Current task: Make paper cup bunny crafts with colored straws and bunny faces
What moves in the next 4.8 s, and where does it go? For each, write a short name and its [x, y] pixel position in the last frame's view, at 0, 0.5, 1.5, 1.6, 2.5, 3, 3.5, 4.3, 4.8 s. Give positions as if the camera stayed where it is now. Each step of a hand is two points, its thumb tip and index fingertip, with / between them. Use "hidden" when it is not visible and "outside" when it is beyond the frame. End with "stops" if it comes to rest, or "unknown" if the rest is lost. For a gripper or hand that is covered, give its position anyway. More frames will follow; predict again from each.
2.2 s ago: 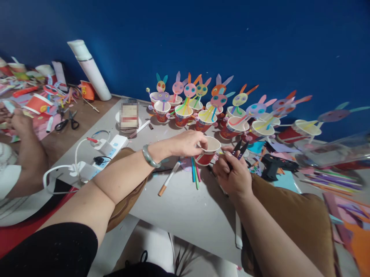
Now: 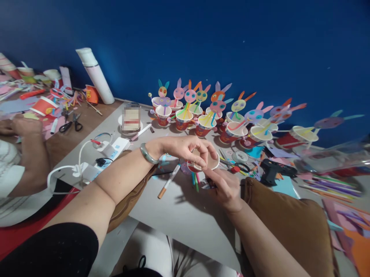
small black snips: [209, 182] [205, 180] [204, 177] [204, 175] [202, 173] [201, 171] [203, 174] stops
left hand: [205, 167]/[202, 170] [205, 167]/[202, 169] [203, 168]/[199, 167] [201, 168]/[198, 167] [199, 163]/[196, 165] [197, 164]/[194, 163] [199, 162]/[196, 162] [195, 158]/[199, 162] [204, 160]/[194, 162]
right hand: [208, 176]/[198, 168] [204, 176]/[195, 169] [207, 172]/[195, 165] [208, 172]/[195, 166] [205, 171]/[194, 164] [202, 169]/[193, 161] [206, 172]/[195, 165] [206, 172]/[198, 167] [207, 172]/[197, 169]

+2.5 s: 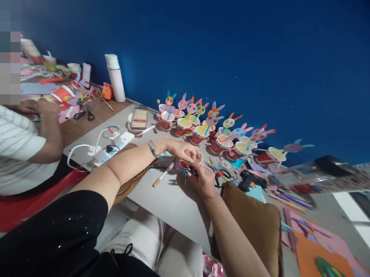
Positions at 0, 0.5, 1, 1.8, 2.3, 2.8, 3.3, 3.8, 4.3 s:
small black snips: [193, 171] [191, 170] [193, 172] [194, 172] [193, 172] [195, 171] [197, 173] [203, 175] [203, 172]
left hand: [191, 162]/[189, 164] [190, 163]/[188, 162] [192, 161]/[189, 161] [189, 157]/[191, 161] [195, 159]/[188, 160] [193, 163]/[193, 165] [193, 165]/[193, 166] [196, 164]/[197, 165] [200, 160]/[197, 161]
right hand: [195, 170]/[187, 163] [193, 169]/[186, 160] [196, 171]/[188, 164] [196, 171]/[190, 166] [196, 171]/[189, 167] [196, 169]/[191, 165] [195, 169]/[191, 166] [197, 169]/[196, 163] [197, 168]/[196, 160]

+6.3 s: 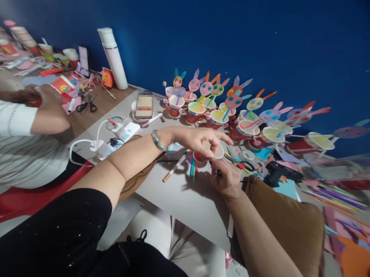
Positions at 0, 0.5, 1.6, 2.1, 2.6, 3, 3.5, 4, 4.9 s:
left hand: [210, 160]/[207, 158] [210, 158]/[207, 156] [213, 160]/[209, 159] [216, 161]/[211, 160] [221, 152]/[219, 155] [219, 160]/[219, 158] [222, 162]/[215, 160] [225, 157]/[222, 156] [212, 158]/[210, 158]
right hand: [214, 166]/[209, 158] [214, 167]/[210, 155] [213, 166]/[209, 161] [212, 167]/[210, 168] [215, 166]/[212, 159] [213, 165]/[211, 157] [212, 167]/[208, 164] [214, 166]/[218, 156] [214, 169]/[207, 163]

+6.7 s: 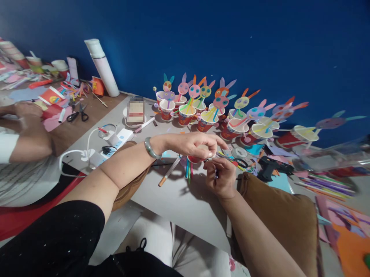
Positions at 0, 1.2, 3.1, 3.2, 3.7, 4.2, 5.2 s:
red paper cup: [199, 155] [201, 151] [217, 142] [217, 141] [220, 142] [222, 128] [222, 128]
small black snips: [217, 173] [218, 166] [242, 149] [242, 149] [241, 150] [233, 152] [216, 155]
left hand: [213, 160]/[207, 159] [207, 119]/[205, 128] [206, 142]/[209, 140] [206, 141]/[209, 139] [211, 139]/[210, 141] [208, 129]/[208, 130] [213, 135]/[212, 135]
right hand: [207, 164]/[211, 157] [212, 162]/[210, 152] [225, 146]/[227, 143] stops

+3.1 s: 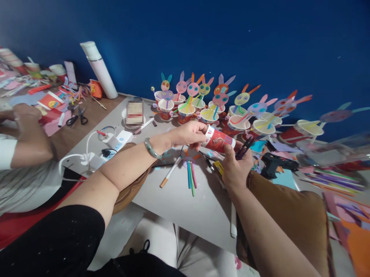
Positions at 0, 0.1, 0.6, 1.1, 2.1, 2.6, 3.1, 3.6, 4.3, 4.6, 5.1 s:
red paper cup: [218, 141] [218, 140] [221, 140] [223, 126] [223, 126] [223, 128] [222, 131] [220, 133] [221, 134] [220, 138] [217, 138]
small black snips: [245, 147] [244, 147] [243, 148] [235, 150] [217, 154] stops
left hand: [207, 141]/[209, 139] [207, 140]/[209, 138] [212, 137]/[211, 139] [208, 128]/[208, 129] [214, 133]/[213, 134] [213, 133]/[208, 135] [211, 133]/[207, 136] [213, 133]/[205, 136] [209, 142]/[212, 134] [211, 140]/[214, 133] [212, 136]/[215, 133]

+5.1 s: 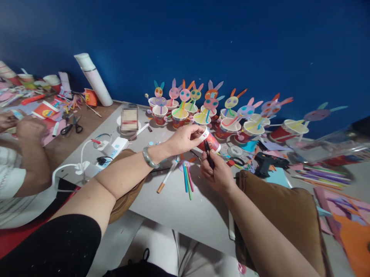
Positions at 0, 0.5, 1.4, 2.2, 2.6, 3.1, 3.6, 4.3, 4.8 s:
red paper cup: [209, 141] [206, 143] [198, 147] [192, 153] [190, 154] [188, 154] [186, 155] stops
small black snips: [209, 155] [209, 155] [206, 156] [205, 158] [204, 158] [205, 159] stops
left hand: [205, 139]/[207, 136] [204, 140]/[208, 139] [201, 139]/[211, 139] [196, 141]/[206, 142] [192, 142]/[205, 145] [190, 141]/[202, 144] [189, 144]/[201, 148] [188, 145]/[202, 152] [188, 146]/[202, 152]
right hand: [209, 146]/[204, 157] [208, 147]/[204, 157] [205, 148]/[203, 159] [203, 149]/[202, 161] [202, 150]/[202, 162] [202, 151]/[202, 163] [201, 153]/[201, 164] stops

